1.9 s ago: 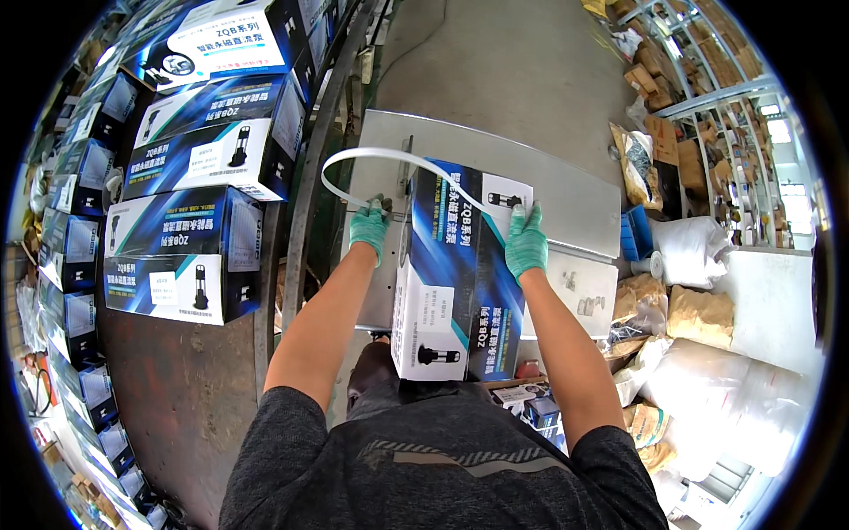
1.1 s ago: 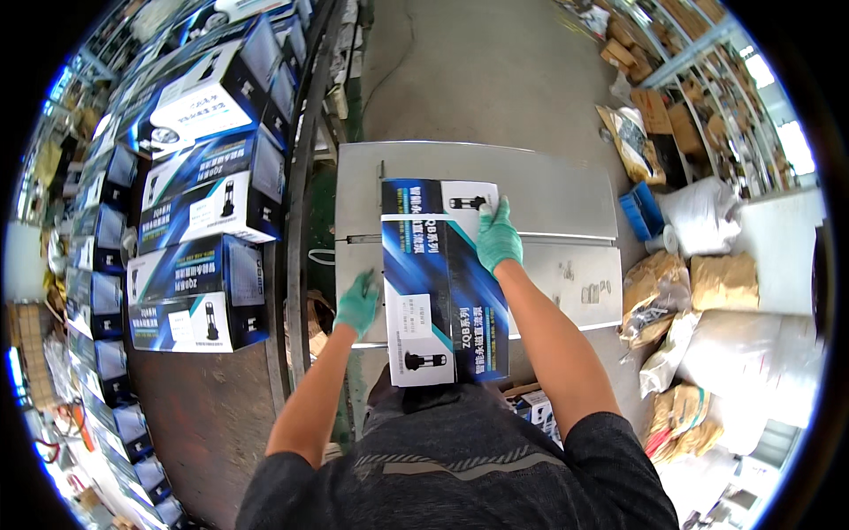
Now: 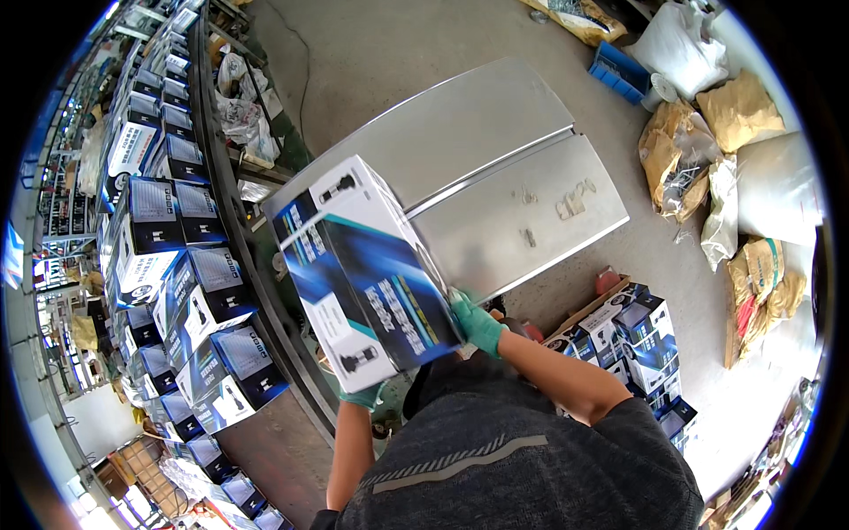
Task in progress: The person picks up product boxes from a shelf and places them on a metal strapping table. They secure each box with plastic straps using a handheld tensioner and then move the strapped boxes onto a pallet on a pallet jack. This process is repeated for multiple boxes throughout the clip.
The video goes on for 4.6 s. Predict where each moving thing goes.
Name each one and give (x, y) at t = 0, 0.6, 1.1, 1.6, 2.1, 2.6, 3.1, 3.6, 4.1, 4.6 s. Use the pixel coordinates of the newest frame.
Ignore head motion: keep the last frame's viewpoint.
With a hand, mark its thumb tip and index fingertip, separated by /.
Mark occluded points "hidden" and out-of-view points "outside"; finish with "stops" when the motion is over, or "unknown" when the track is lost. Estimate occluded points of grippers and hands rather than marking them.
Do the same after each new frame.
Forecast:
blue and white pump box: (367, 276) (327, 199) (331, 201) (328, 192) (325, 185) (325, 185) (318, 194) (322, 190) (323, 190) (330, 182)
white plastic strap: (322, 215) (290, 141) (287, 148) (286, 141) (297, 132) stops
white plastic strap: hidden (534, 145) (519, 154) (505, 168) (322, 7) (314, 247) (235, 295) (258, 240) (296, 245) (356, 225)
left hand: (352, 344)/(368, 334) (304, 278)/(317, 283) (288, 282)/(307, 273) (285, 280)/(306, 280) (408, 253)/(424, 243) (257, 290)/(255, 283) (165, 358)/(164, 357) (267, 276)/(275, 268) (300, 266)/(305, 261) (326, 265)/(323, 244)
right hand: (450, 293)/(444, 287) (401, 233)/(401, 219) (581, 141)/(588, 134) (576, 119)/(572, 119) (324, 100)/(270, 81) (358, 160)/(355, 147) (355, 194)/(390, 163) (367, 187)/(400, 159) (371, 186)/(405, 163) (374, 185)/(405, 162)

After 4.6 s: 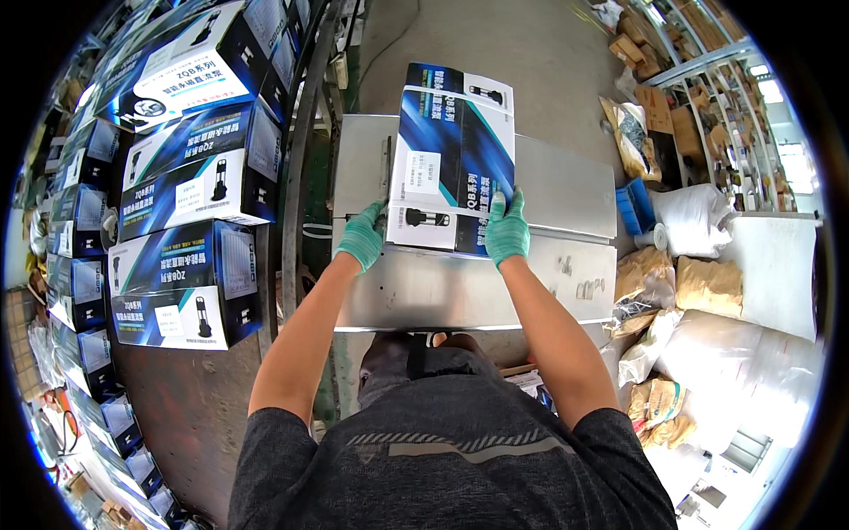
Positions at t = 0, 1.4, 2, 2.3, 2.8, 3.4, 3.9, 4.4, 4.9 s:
blue and white pump box: (454, 159) (468, 175) (474, 278) (451, 259) (469, 401) (487, 519) outside outside outside
white plastic strap: (458, 95) (484, 118) (497, 282) (471, 265) (494, 395) (490, 520) outside outside outside
white plastic strap: (438, 208) (438, 234) (394, 229) (372, 216) (438, 362) (488, 469) (481, 519) (481, 517) (470, 504)
left hand: (377, 223)/(385, 203) (399, 210)/(386, 183) (405, 150)/(410, 157) (387, 138)/(391, 151) (442, 288)/(436, 280) (526, 445)/(511, 445) (517, 502)/(504, 505) (508, 506)/(502, 500) (500, 502)/(505, 487)
right hand: (500, 194)/(520, 192) (489, 110)/(502, 107) (523, 326)/(505, 318) (505, 313)/(487, 310) (505, 427)/(484, 416) outside/(459, 524) outside outside outside/(435, 528)

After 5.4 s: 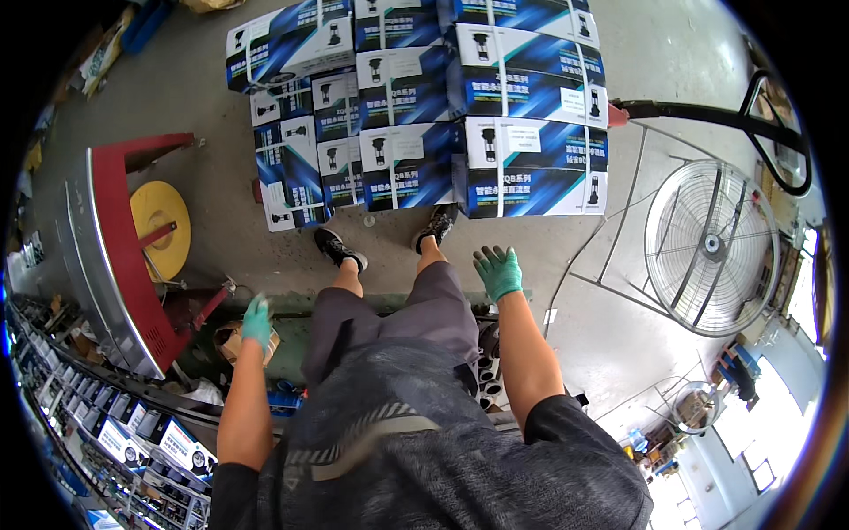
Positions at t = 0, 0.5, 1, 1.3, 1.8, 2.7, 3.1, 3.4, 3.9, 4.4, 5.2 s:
blue and white pump box: (179, 457) (179, 457) (179, 457) (179, 457) (179, 457) (183, 453) (185, 439) (182, 426) (104, 340) (90, 345) (92, 354)
left hand: (262, 302)/(262, 293) (310, 399)/(311, 394) (271, 409)/(267, 403) (232, 432)/(229, 430) (224, 475)/(228, 476) (225, 471)/(237, 475) (219, 480)/(215, 470) (192, 467)/(186, 454) (93, 359)/(95, 359) (115, 365)/(126, 358) (120, 367)/(118, 377)
right hand: (512, 248)/(493, 246) (481, 204)/(477, 207) (394, 150)/(394, 151) (252, 184)/(253, 180) (126, 410)/(126, 409) (160, 452)/(158, 448) (152, 400)/(159, 394) (172, 378)/(189, 374) (105, 288)/(122, 299) (85, 314)/(86, 303) (87, 307)/(94, 292)

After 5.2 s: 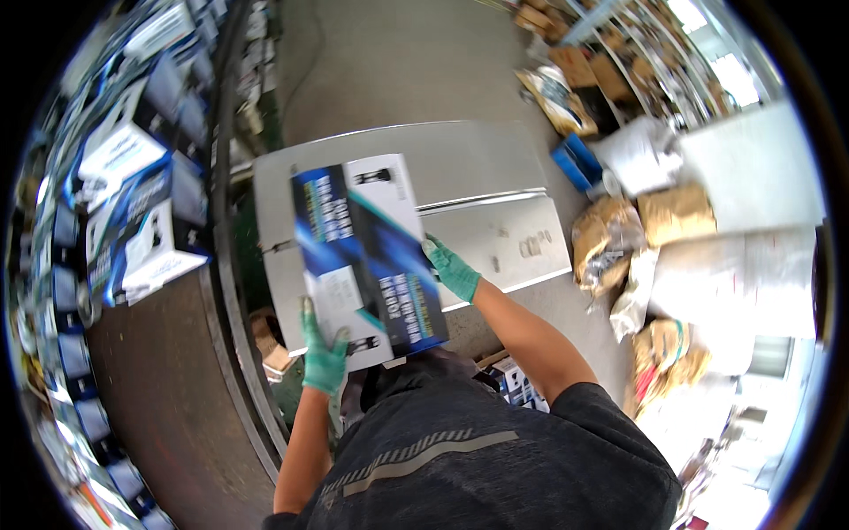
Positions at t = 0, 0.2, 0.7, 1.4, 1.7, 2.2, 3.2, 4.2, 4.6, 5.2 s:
blue and white pump box: (369, 261) (368, 258) (368, 253) (406, 278) (406, 278) (355, 263) (341, 258) (350, 257) (355, 258) (366, 262)
white plastic strap: (484, 200) (484, 200) (489, 206) (304, 35) (290, 213) (209, 239) (276, 204) (322, 205) (346, 208) (351, 208)
left hand: (348, 330)/(312, 297) (339, 344)/(348, 310) (330, 327)/(336, 310) (403, 210)/(415, 193) (215, 232)/(220, 213) (146, 293)/(143, 295) (261, 243)/(266, 236) (283, 235)/(280, 227) (303, 252)/(298, 231) (325, 337)/(330, 328)
right hand: (424, 244)/(422, 235) (496, 215)/(495, 212) (538, 188)/(534, 195) (407, 184)/(379, 140) (411, 179)/(424, 162) (393, 184)/(421, 174) (403, 183)/(428, 171) (403, 183)/(426, 172) (402, 183)/(425, 173) (420, 226)/(424, 215)

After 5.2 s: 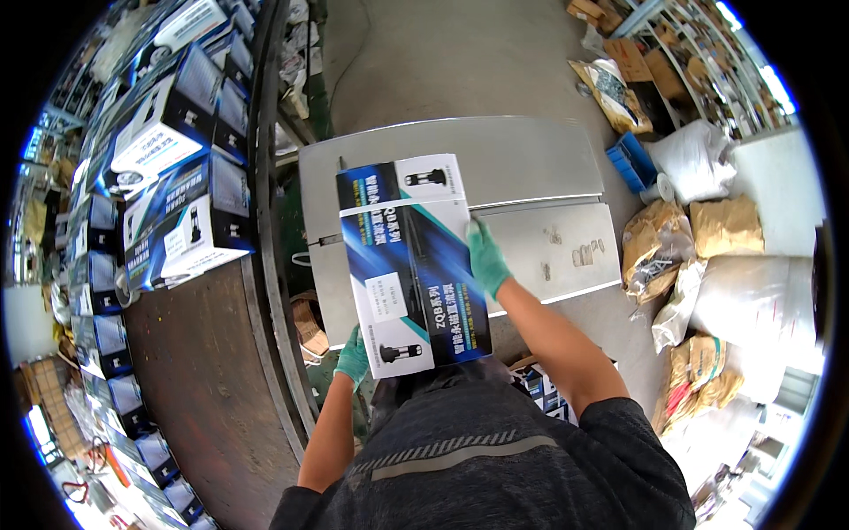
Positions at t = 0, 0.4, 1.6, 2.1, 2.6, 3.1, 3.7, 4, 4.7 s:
blue and white pump box: (414, 265) (401, 267) (405, 161) (393, 163) (406, 131) (393, 158) stops
white plastic strap: (401, 204) (377, 210) (373, 106) (366, 106) (382, 99) stops
white plastic strap: hidden hidden (537, 207) (579, 180) (219, 46) (286, 238) (292, 191) (314, 202) (350, 206)
left hand: (367, 332)/(373, 322) (360, 339)/(374, 334) (362, 218)/(350, 194) (355, 220)/(345, 196) (418, 206)/(432, 188) (200, 279)/(199, 263) (276, 227)/(289, 223) (279, 234)/(285, 231) (331, 229)/(332, 220)
right hand: (471, 230)/(476, 216) (466, 307)/(455, 299) (599, 204)/(600, 203) (641, 168)/(641, 159) (326, 161)/(284, 142) (439, 180)/(465, 164) (442, 178)/(470, 164) stops

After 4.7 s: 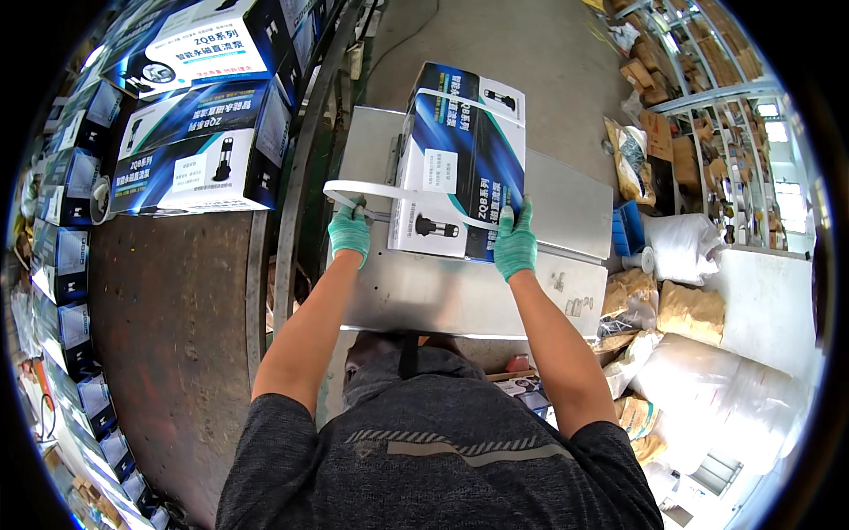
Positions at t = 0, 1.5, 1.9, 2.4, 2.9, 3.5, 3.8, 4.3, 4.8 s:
blue and white pump box: (459, 164) (462, 166) (449, 172) (471, 253) (430, 257) (424, 378) (445, 422) (499, 433) (496, 434)
white plastic strap: (470, 103) (457, 103) (451, 100) (518, 241) (441, 258) (431, 375) (448, 423) (494, 445) (492, 448)
white plastic strap: (391, 192) (457, 226) (433, 229) (381, 241) (377, 183) (365, 323) (418, 379) (499, 400) (497, 402)
left hand: (360, 207)/(363, 198) (420, 200)/(407, 172) (406, 201)/(400, 176) (410, 178)/(408, 162) (438, 143)/(437, 160) (436, 285)/(426, 286) (483, 361)/(465, 367) (529, 398)/(524, 392) (519, 409)/(523, 396)
right hand: (507, 209)/(529, 199) (485, 134)/(509, 105) (475, 106)/(495, 86) (543, 286)/(556, 293) (489, 333)/(461, 322) (475, 436)/(455, 423) (463, 463)/(456, 459) (477, 470)/(476, 469) (465, 465)/(480, 468)

